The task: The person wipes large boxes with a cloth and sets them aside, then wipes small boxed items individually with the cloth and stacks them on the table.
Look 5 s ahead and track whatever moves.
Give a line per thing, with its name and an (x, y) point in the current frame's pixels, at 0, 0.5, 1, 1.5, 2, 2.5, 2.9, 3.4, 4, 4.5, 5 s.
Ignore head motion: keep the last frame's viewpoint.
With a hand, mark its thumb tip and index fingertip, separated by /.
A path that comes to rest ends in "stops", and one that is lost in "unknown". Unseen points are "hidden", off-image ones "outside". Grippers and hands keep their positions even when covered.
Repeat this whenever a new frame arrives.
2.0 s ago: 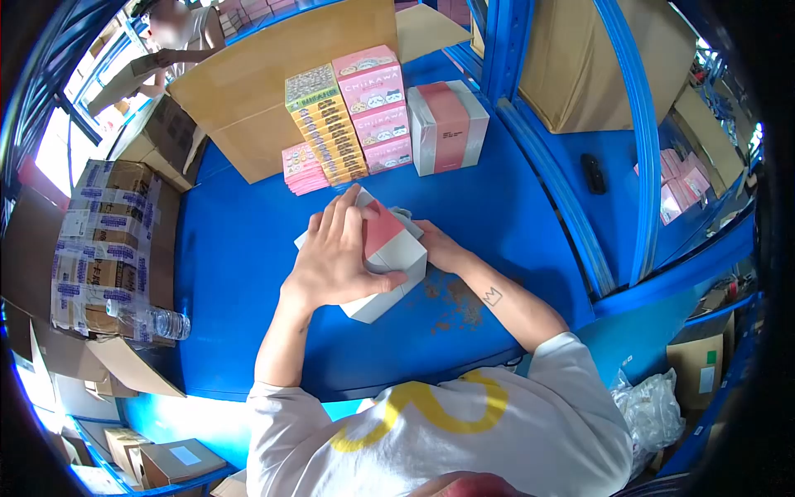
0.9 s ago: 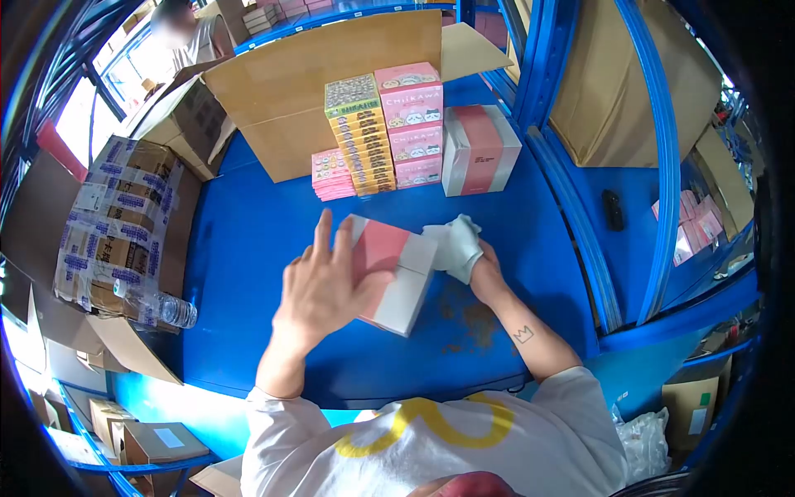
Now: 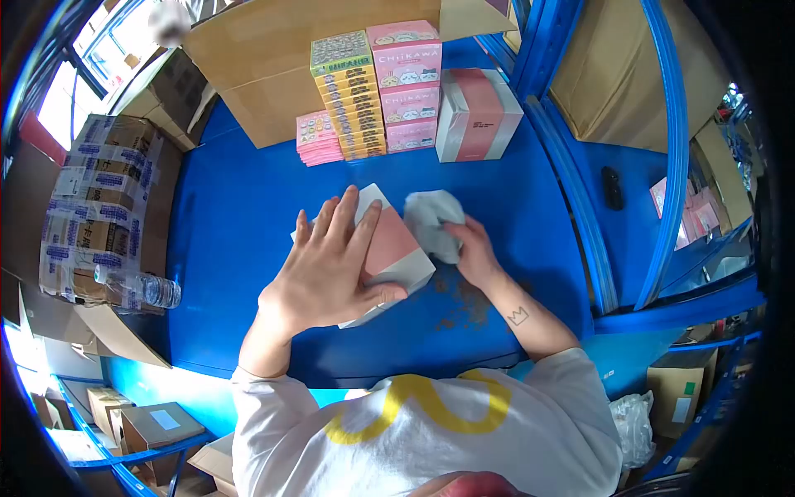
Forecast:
white gift box with pink band: (370, 257) (368, 257) (367, 255) (365, 255) (366, 258) (401, 211) (423, 225) (424, 229) (424, 230) (409, 228) (392, 248)
white cleaning cloth: (434, 222) (422, 229) (381, 190) (448, 273) (419, 226) (457, 247) (467, 205) (476, 199) (554, 209) (473, 269) (473, 269)
left hand: (401, 292)/(375, 209) (406, 291)/(367, 207) (406, 288)/(363, 205) (406, 289)/(368, 207) (408, 298)/(389, 199) (379, 279)/(315, 166) (391, 290)/(380, 206) (388, 291)/(385, 206) (388, 286)/(386, 201) (333, 216)/(326, 194) (374, 299)/(342, 223)
right hand: (446, 229)/(434, 211) (438, 256)/(407, 251) (393, 214)/(368, 210) (438, 278)/(440, 291) (415, 241)/(406, 236) (469, 202)/(443, 192) (491, 192)/(481, 167) (486, 193)/(482, 177) (557, 202)/(562, 189) (490, 207)/(482, 191) (453, 270)/(436, 213)

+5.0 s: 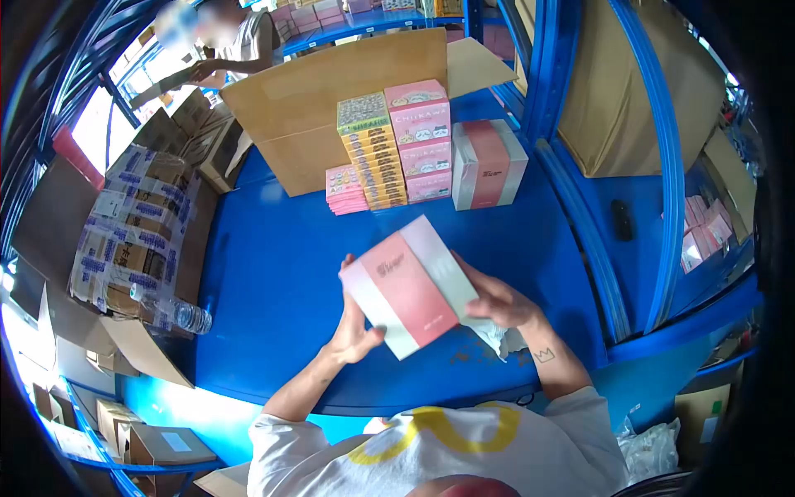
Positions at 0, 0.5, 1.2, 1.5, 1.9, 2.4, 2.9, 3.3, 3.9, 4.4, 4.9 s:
white gift box with pink band: (409, 286) (387, 280) (280, 263) (280, 219) (288, 204) (290, 199) stops
small pink cartoon packet: (343, 181) (343, 181) (343, 181) (343, 181) (343, 181) (343, 181) (343, 181) (351, 232) (351, 226) stops
left hand: (391, 329)/(366, 264) (401, 338)/(343, 276) (287, 293)/(258, 279) (282, 243)/(261, 232) (300, 231)/(281, 216) stops
right hand: (462, 305)/(447, 255) (447, 318)/(432, 257) (354, 321)/(334, 301) (361, 322)/(349, 319) (361, 323)/(349, 319) (354, 285)/(343, 276) (360, 283)/(350, 275) (352, 270)/(342, 253) (357, 242)/(355, 227) stops

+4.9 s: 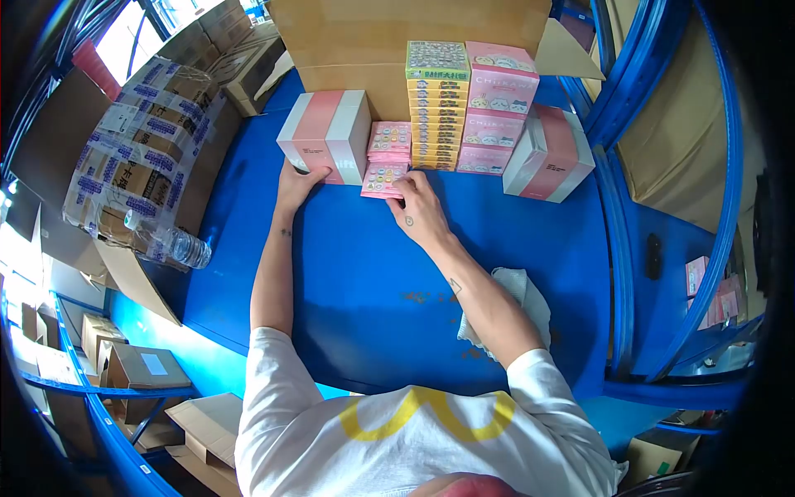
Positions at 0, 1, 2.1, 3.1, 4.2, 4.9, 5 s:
white gift box with pink band: (325, 135) (325, 135) (331, 133) hidden (335, 133) (323, 163) (323, 163)
white gift box with pink band: (548, 154) (548, 154) (548, 154) hidden (551, 155) (560, 155) (566, 154)
left hand: (331, 169)/(307, 151) (329, 168)/(309, 151) (288, 140)/(299, 130) unknown
right hand: (392, 200)/(394, 185) (388, 206)/(390, 186) (583, 184)/(598, 158) unknown

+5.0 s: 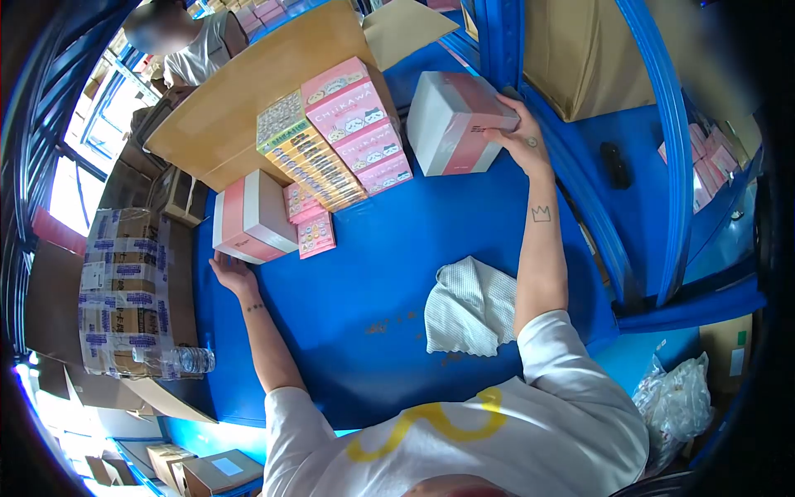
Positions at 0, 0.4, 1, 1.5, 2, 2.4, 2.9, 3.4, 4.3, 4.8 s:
white gift box with pink band: (458, 123) (484, 109) (478, 91) (146, 243) (197, 196) (211, 195) stops
left hand: (211, 257)/(219, 240) (223, 288)/(228, 280) (415, 281)/(349, 216) (200, 312)/(147, 270) (203, 229)/(197, 215) (232, 242)/(221, 223) (227, 237)/(219, 224) (228, 239)/(220, 225) (222, 243)/(208, 227) (236, 234)/(223, 227)
right hand: (481, 134)/(494, 100) (527, 123)/(528, 106) (576, 151)/(585, 55) (231, 294)/(181, 232) (237, 216)/(218, 171) (258, 227)/(246, 183) (253, 227)/(256, 191) (254, 230)/(257, 197) (488, 355)/(488, 330) (513, 357)/(509, 345)

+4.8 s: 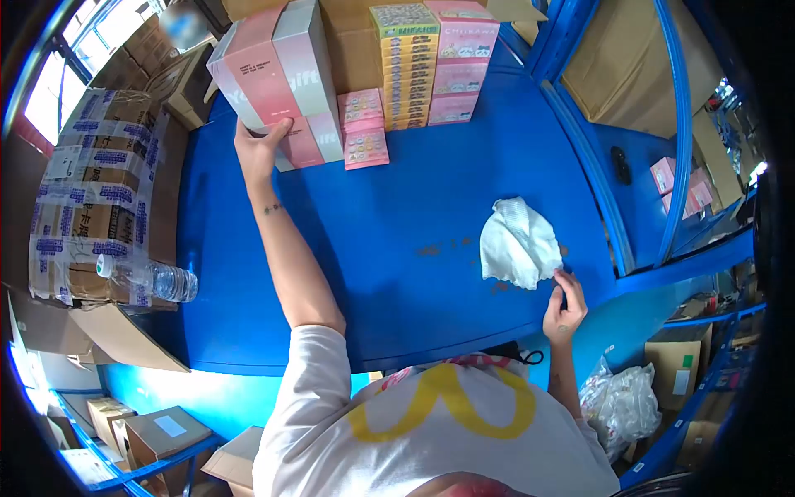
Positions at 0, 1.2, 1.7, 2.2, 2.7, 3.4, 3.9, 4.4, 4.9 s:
white cleaning cloth: (519, 244) (519, 244) (519, 244) (519, 244) (519, 244) (519, 244) (519, 244) (519, 254) (433, 219)
left hand: (291, 119)/(269, 111) (310, 176)/(272, 171) (367, 225)/(363, 211) (364, 223)/(365, 215) (366, 234)/(368, 224) (387, 246)/(389, 234) (398, 248)/(402, 236) (408, 241)/(408, 228) (407, 232)/(404, 228)
right hand: (555, 290)/(555, 276) (559, 292)/(562, 281) (562, 302)/(571, 280) (598, 365)/(614, 325) (599, 377)/(614, 348) (576, 410)/(590, 394) (555, 383)/(557, 375) (509, 240)/(506, 236) (472, 175)/(457, 185)

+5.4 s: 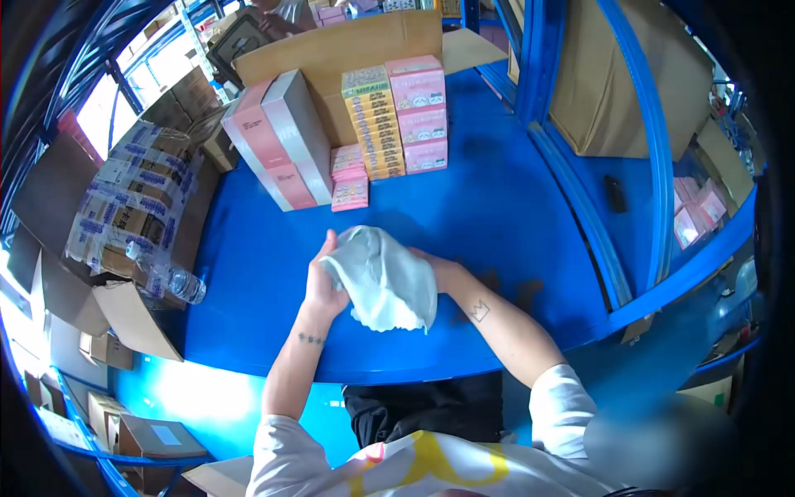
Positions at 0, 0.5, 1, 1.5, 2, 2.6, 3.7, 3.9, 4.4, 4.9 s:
white cleaning cloth: (384, 280) (422, 239) (448, 231) (442, 232) (432, 240) (434, 239) (424, 242) (442, 226) (418, 269) (425, 253)
small pink cartoon packet: (350, 193) (350, 193) (353, 192) (362, 213) (373, 223) (420, 249) (432, 238) (434, 236) (427, 242) (418, 214)
left hand: (340, 228)/(358, 229) (364, 255)/(371, 265) (353, 216)/(351, 191) (375, 224)/(353, 200) (393, 240)/(366, 210) (422, 260)/(414, 225) (421, 263)/(398, 212) (434, 275)/(412, 219) (424, 259)/(408, 212) (416, 261)/(396, 207)
right hand: (385, 268)/(379, 252) (429, 216)/(416, 204) (428, 227)/(436, 203) (439, 215)/(432, 204) (439, 216)/(423, 205) (430, 221)/(418, 212) (417, 223)/(411, 214) (424, 217)/(421, 210) (424, 217)/(406, 212) (415, 228)/(410, 220)

